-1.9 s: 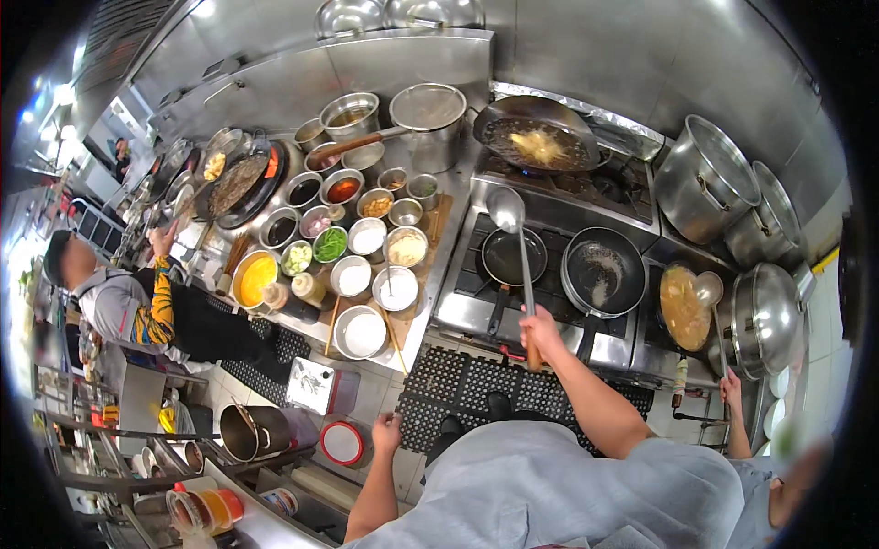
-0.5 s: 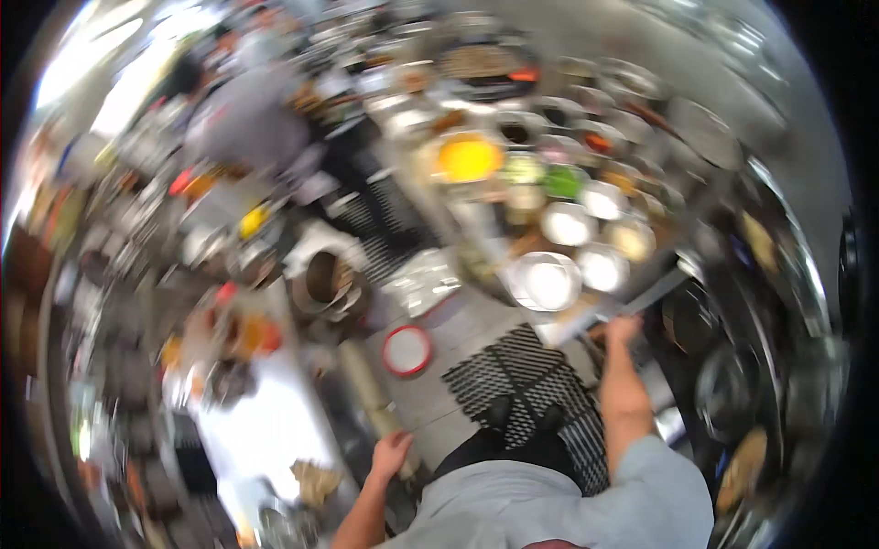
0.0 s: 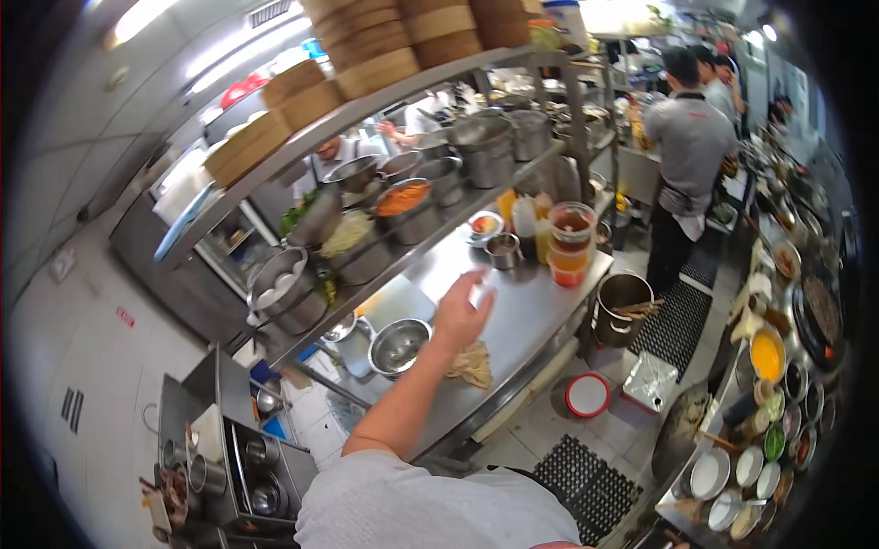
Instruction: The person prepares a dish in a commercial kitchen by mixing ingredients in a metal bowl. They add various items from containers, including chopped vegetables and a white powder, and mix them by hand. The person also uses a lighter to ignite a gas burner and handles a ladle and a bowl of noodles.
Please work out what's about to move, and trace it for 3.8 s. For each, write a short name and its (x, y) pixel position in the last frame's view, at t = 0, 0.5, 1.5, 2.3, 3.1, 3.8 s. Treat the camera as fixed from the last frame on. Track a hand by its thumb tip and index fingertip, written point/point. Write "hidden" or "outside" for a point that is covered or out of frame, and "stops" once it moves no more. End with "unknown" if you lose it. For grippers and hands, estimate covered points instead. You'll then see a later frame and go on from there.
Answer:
blue long-neck gas lighter: (184, 222) (193, 210) (564, 545) outside outside outside
left hand: (492, 294)/(484, 275) (192, 215)/(181, 214) (568, 523)/(556, 520) outside outside outside
right hand: (669, 529)/(681, 532) (619, 528)/(627, 519) (569, 540)/(564, 544) outside outside outside

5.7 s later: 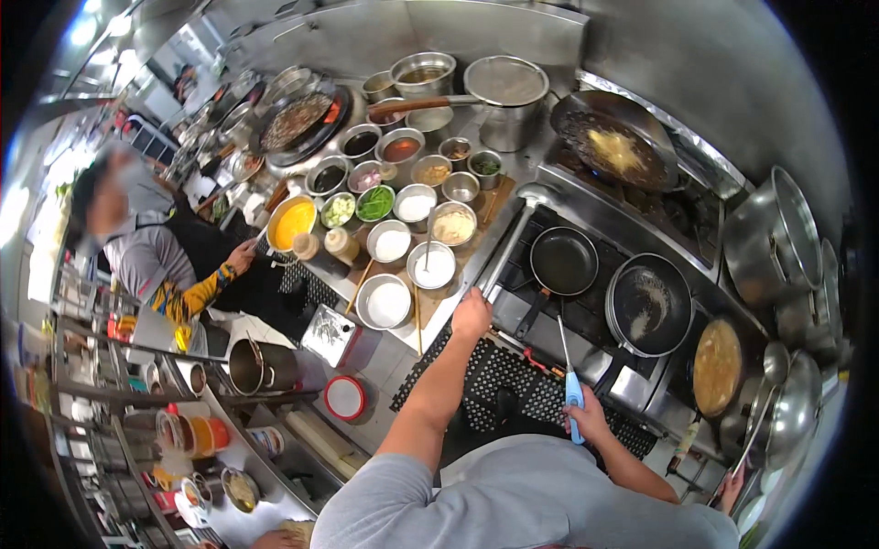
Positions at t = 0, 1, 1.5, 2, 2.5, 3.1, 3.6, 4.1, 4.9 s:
blue long-neck gas lighter: (571, 387) (531, 378) (362, 506) outside hidden hidden hidden hidden hidden
metal mixing bowl of egg and shredded ingredients: (240, 490) (240, 490) (240, 490) (240, 490) (240, 490) (240, 490) (250, 499) (337, 388) (523, 359)
left hand: (487, 303)/(476, 298) (467, 358)/(459, 354) (386, 511)/(371, 509) outside unknown
right hand: (567, 410)/(572, 392) (540, 394)/(533, 372) (385, 505)/(365, 494) (422, 390)/(426, 383) (371, 420)/(373, 418) (486, 374)/(491, 369) (377, 397)/(378, 386) (366, 386)/(373, 375) (551, 383)/(547, 373)

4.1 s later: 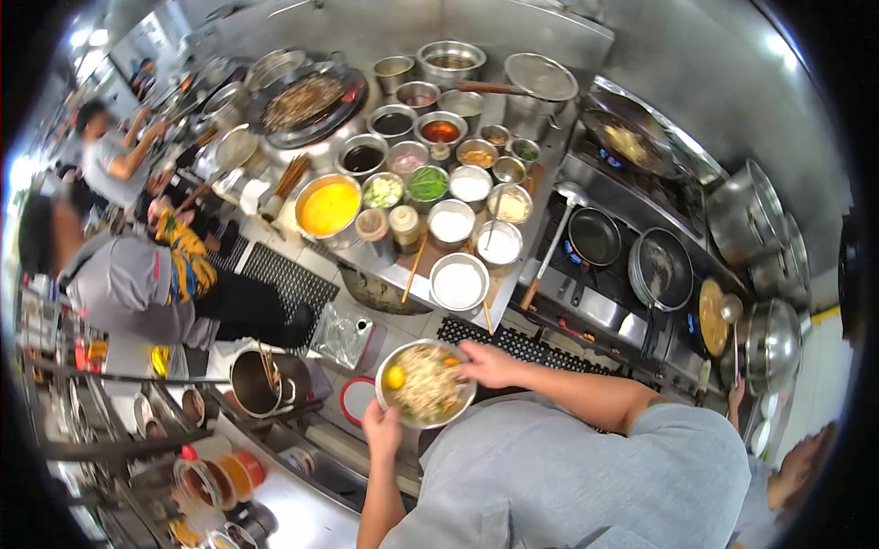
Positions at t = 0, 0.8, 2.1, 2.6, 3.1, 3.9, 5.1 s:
metal mixing bowl of egg and shredded ingredients: (426, 383) (593, 319) (568, 263) (561, 253) (561, 251) (602, 285) (568, 238)
metal seasoning spoon: (493, 221) (485, 234) (467, 246) (464, 238) (493, 201) (489, 212) (496, 205)
left hand: (396, 407)/(396, 394) (472, 213)/(463, 222) (433, 236)/(439, 242) (420, 227)/(428, 233) (452, 193)/(461, 200) (462, 203)/(467, 210) (454, 199)/(462, 204)
right hand: (457, 373)/(458, 362) (613, 337)/(606, 330) (590, 277)/(583, 271) (583, 266)/(576, 260) (582, 267)/(576, 262) (620, 305)/(615, 298) (588, 254)/(581, 253)

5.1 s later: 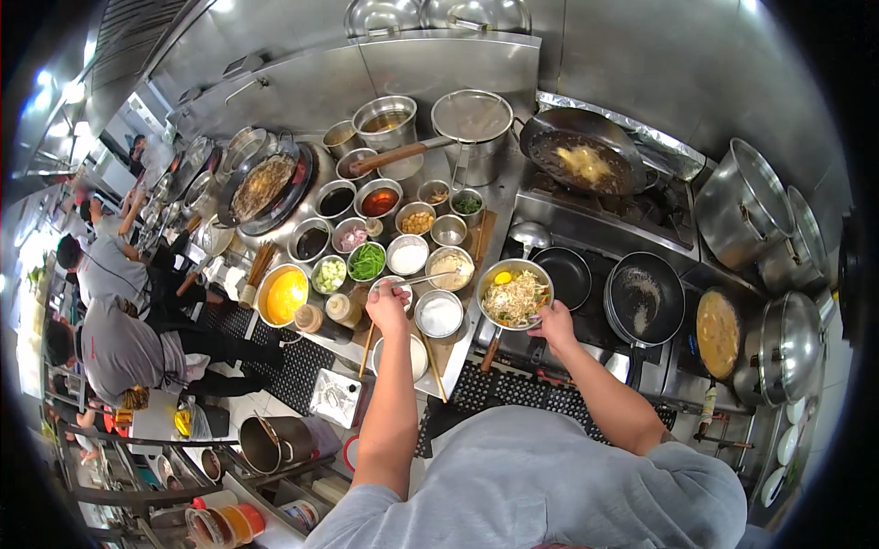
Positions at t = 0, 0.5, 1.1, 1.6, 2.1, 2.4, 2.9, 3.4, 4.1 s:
metal mixing bowl of egg and shredded ingredients: (515, 295) (498, 302) (515, 324) (464, 289) (468, 335) (437, 397) (407, 446) (390, 492) (385, 480)
metal seasoning spoon: (427, 277) (375, 314) (377, 310) (390, 287) (381, 318) stops
left hand: (383, 280)/(393, 282) (345, 309)/(351, 314) (343, 327)/(350, 328) (371, 302)/(372, 301) (405, 342)/(408, 358) (419, 418)/(419, 410) (405, 473)/(402, 468) (395, 515)/(391, 510) (395, 501)/(388, 496)
right hand: (541, 307)/(536, 306) (524, 314)/(520, 308) (543, 337)/(538, 330) (494, 300)/(491, 297) (501, 341)/(495, 335) (470, 379)/(465, 363) (410, 470)/(395, 447) (390, 494)/(376, 484) (403, 490)/(375, 480)

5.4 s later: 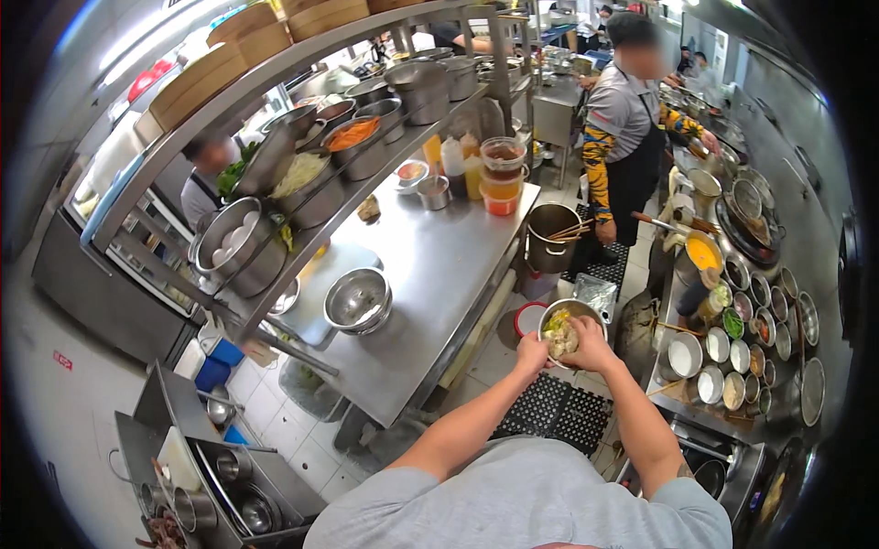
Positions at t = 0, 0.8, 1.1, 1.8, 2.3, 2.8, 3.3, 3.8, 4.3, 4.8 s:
metal mixing bowl of egg and shredded ingredients: (571, 334) (561, 326) (581, 339) (597, 347) (584, 344) (586, 340) (581, 368) (581, 352) (581, 336) (570, 331)
left hand: (548, 339)/(550, 338) (538, 336)/(542, 331) (556, 344)/(560, 338) (572, 351)/(576, 346) (561, 347)/(563, 344) (560, 353)/(559, 354) (556, 367)/(560, 367) (555, 357)/(561, 350) (554, 337)/(558, 334) (547, 335)/(550, 331)
right hand: (565, 357)/(572, 317) (562, 336)/(571, 318) (575, 337)/(586, 314) (582, 352)/(598, 322) (570, 348)/(583, 320) (579, 331)/(592, 325) (578, 360)/(590, 344) (583, 362)/(584, 337) (579, 339)/(578, 313) (586, 354)/(570, 320)

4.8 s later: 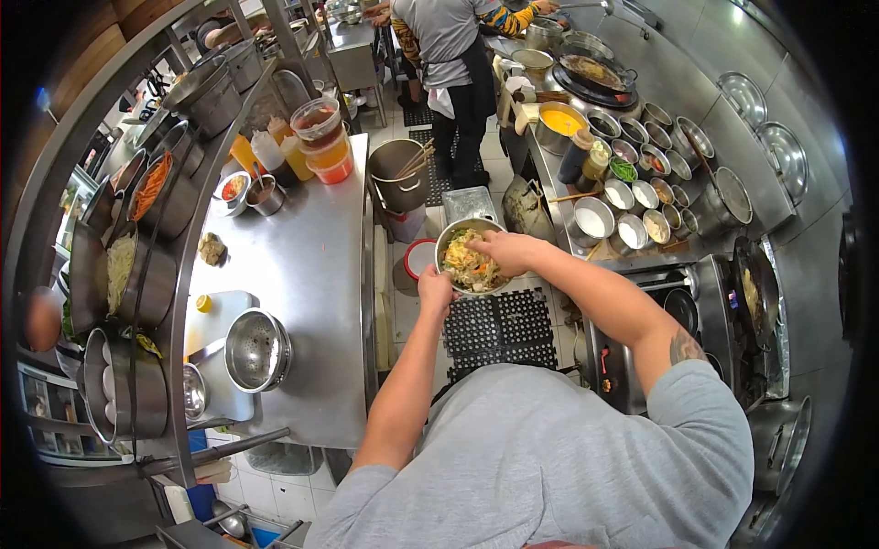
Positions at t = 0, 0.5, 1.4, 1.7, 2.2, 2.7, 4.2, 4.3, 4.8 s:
metal mixing bowl of egg and shredded ingredients: (474, 255) (487, 266) (496, 272) (494, 280) (482, 286) (474, 280) (471, 275) (467, 277) (454, 277)
left hand: (453, 273)/(454, 267) (464, 281)/(464, 275) (478, 291)/(477, 283) (478, 303)/(473, 294) (471, 311)/(463, 306) (465, 309)/(455, 299) (459, 306)/(452, 297) (454, 306)/(448, 297) (450, 305)/(446, 302)
right hand: (502, 269)/(468, 245) (491, 277)/(476, 251) (495, 281)/(484, 256) (491, 283)/(481, 259) (482, 298)/(462, 276) (472, 298)/(460, 267) (463, 286)/(455, 265) (467, 281)/(457, 266) (461, 278)/(461, 252)

